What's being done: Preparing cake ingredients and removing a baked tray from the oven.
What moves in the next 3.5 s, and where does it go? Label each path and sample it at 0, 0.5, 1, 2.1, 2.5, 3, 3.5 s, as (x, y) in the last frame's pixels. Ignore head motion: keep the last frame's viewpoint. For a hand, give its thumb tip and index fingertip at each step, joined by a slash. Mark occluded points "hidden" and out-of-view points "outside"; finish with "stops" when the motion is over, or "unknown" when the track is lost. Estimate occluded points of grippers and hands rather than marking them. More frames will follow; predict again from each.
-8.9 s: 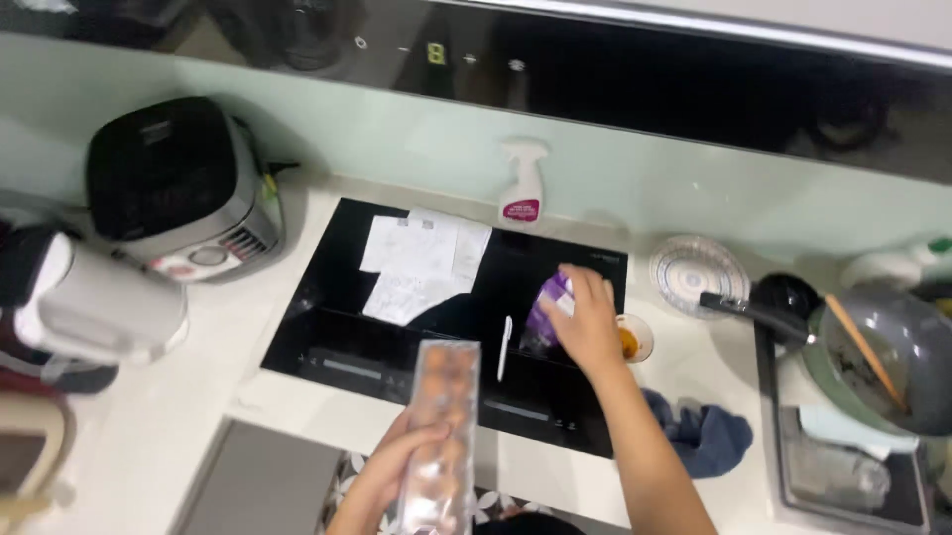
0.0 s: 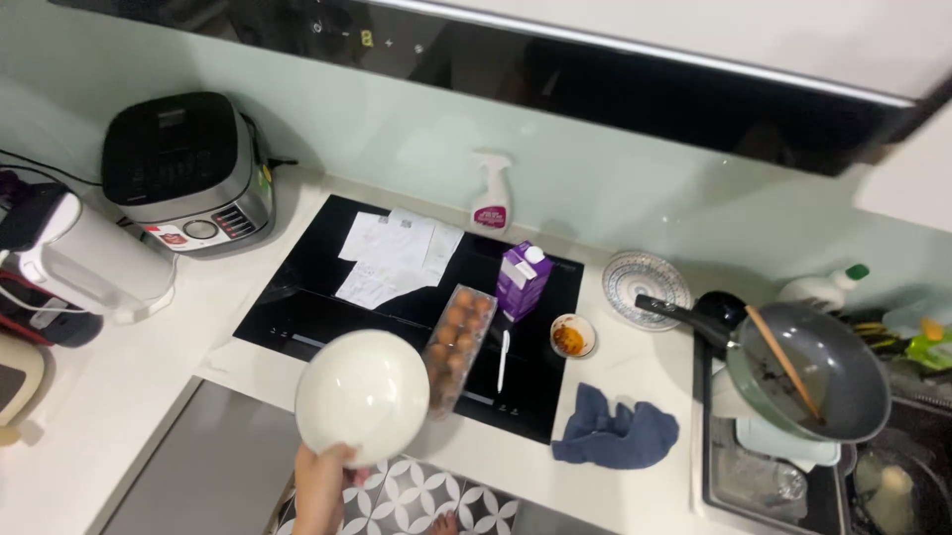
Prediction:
white bowl with dark rim: (361, 397) (333, 343) (317, 291) stops
grey cutlery drawer: hidden hidden hidden outside (434, 516) (425, 490) hidden
left hand: (353, 453)/(348, 430) (348, 404)/(348, 395) (328, 445)/(330, 465) outside/(333, 512) (348, 514)/(352, 504) (345, 486)/(362, 451) (371, 521)/(372, 511)

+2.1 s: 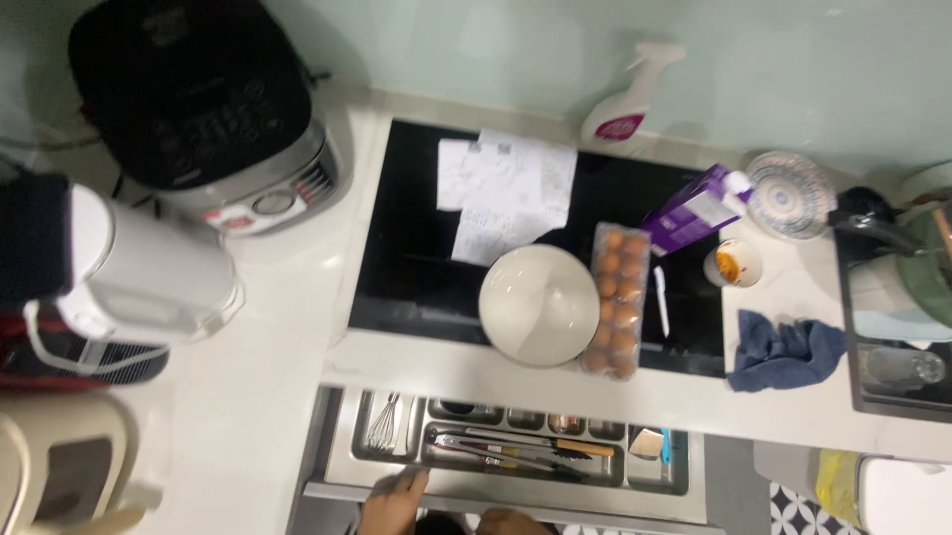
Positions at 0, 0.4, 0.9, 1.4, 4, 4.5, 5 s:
clear plastic egg carton: (616, 300) (616, 300) (616, 300) (616, 300) (649, 330) (637, 336) (638, 349)
white bowl with dark rim: (538, 305) (538, 305) (538, 305) (538, 305) (538, 305) (538, 305) (535, 333)
digital kitchen scale: hidden hidden hidden hidden hidden (404, 318) (400, 353)
grey cutlery drawer: (509, 464) (512, 440) (504, 422) hidden hidden hidden hidden
left hand: (409, 500)/(425, 471) (432, 465)/(432, 454) (433, 447)/(436, 406) (450, 460)/(445, 449) unknown
right hand: outside/(486, 533) (500, 480)/(494, 464) (507, 460)/(509, 458) outside (590, 364)/(604, 340) (600, 371)/(618, 334) (576, 379)/(583, 360)

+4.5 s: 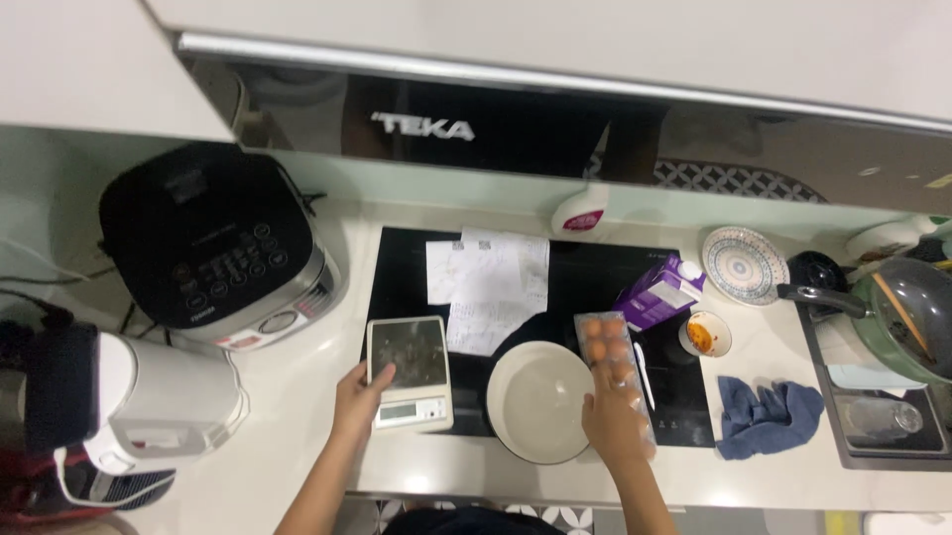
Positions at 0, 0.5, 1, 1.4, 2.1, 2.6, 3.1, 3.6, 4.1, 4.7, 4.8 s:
white bowl with dark rim: (540, 401) (528, 401) (525, 392) (445, 352) (400, 336) (392, 334) stops
digital kitchen scale: (409, 373) (397, 408) stops
left hand: (392, 373)/(391, 369) (418, 414)/(409, 384) (433, 429)/(428, 410) (415, 391)/(405, 357) (370, 376)/(371, 361) (366, 377)/(366, 362) (367, 379)/(365, 364) (370, 380)/(368, 363) (373, 381)/(372, 366) (433, 457)/(424, 405) (433, 457)/(427, 405)
right hand: (587, 406)/(600, 371) (566, 414)/(572, 395) (570, 416)/(559, 401) (507, 393)/(503, 360) (459, 503)/(478, 497) (485, 505)/(500, 493) (486, 504)/(503, 493) (482, 502)/(502, 495) (478, 500)/(502, 495) (506, 448)/(518, 443) (541, 403)/(550, 400)

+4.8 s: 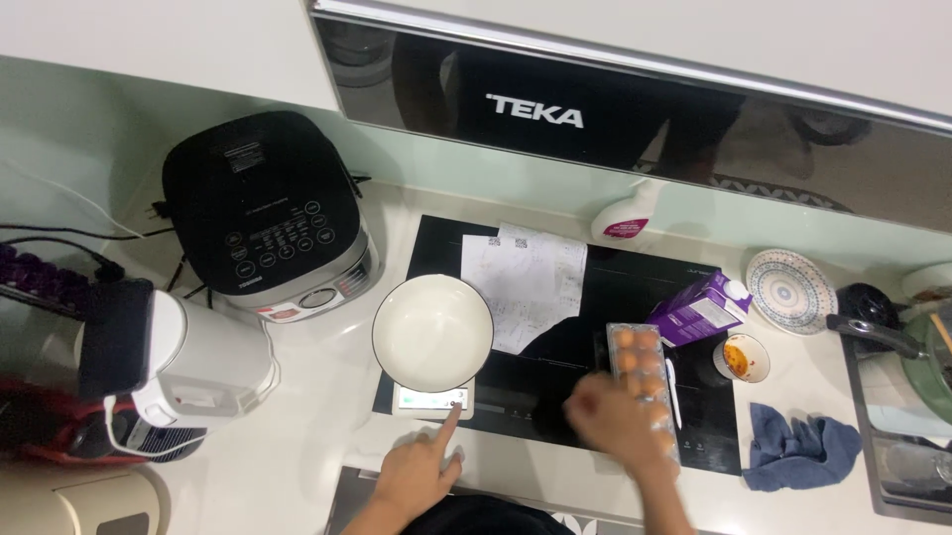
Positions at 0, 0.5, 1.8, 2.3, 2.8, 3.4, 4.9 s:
purple milk carton: (699, 309) (686, 308) (451, 472) (416, 438) (352, 386) (338, 385) (356, 357)
left hand: (459, 456)/(454, 403) (453, 461)/(446, 401) (475, 500)/(429, 428) (443, 469)/(397, 403) (379, 405)/(351, 336) (353, 404)/(349, 334) (374, 381)/(345, 321)
right hand: (569, 411)/(579, 409) (693, 316)/(740, 277) (487, 480)/(464, 437) (426, 368)/(422, 372) (498, 461)/(511, 469) (504, 479)/(514, 486) (509, 472)/(518, 480)

